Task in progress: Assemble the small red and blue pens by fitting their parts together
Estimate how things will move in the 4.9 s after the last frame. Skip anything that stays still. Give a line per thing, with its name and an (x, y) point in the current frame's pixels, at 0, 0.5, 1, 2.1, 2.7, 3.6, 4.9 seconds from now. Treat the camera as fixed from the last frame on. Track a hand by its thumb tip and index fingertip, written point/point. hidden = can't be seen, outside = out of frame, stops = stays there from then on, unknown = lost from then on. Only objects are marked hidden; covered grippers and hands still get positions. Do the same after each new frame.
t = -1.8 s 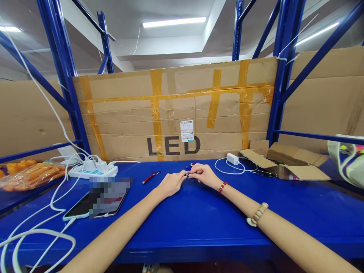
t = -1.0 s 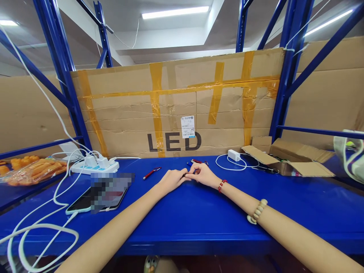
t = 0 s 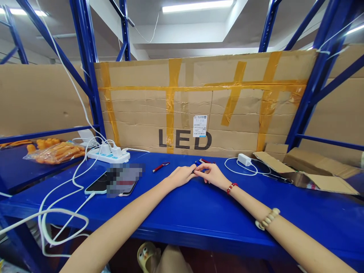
left hand: (198, 175)/(195, 173) (197, 169)/(200, 165) (196, 168)/(199, 167) (197, 172)/(196, 172) (196, 169)/(200, 167) stops
right hand: (195, 172)/(195, 172) (198, 164)/(197, 167) (198, 166)/(198, 170) (199, 170)/(202, 174) (198, 166)/(201, 172) stops

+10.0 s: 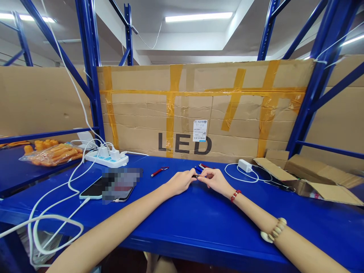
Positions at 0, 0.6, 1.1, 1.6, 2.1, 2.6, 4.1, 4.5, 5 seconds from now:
right hand: (197, 178)/(201, 181) (197, 175)/(201, 180) (197, 173)/(202, 180) (197, 173)/(201, 179) (196, 173)/(200, 179) (197, 173)/(198, 175) (199, 175)/(199, 176) (198, 176)/(203, 179) (199, 170)/(201, 176)

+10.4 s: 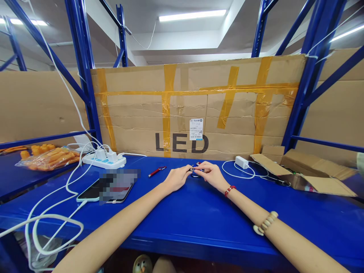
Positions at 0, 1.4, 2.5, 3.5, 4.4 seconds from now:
right hand: (195, 171)/(194, 170) (194, 176)/(198, 179) (194, 171)/(195, 172) (195, 177)/(199, 178) (193, 173)/(200, 178)

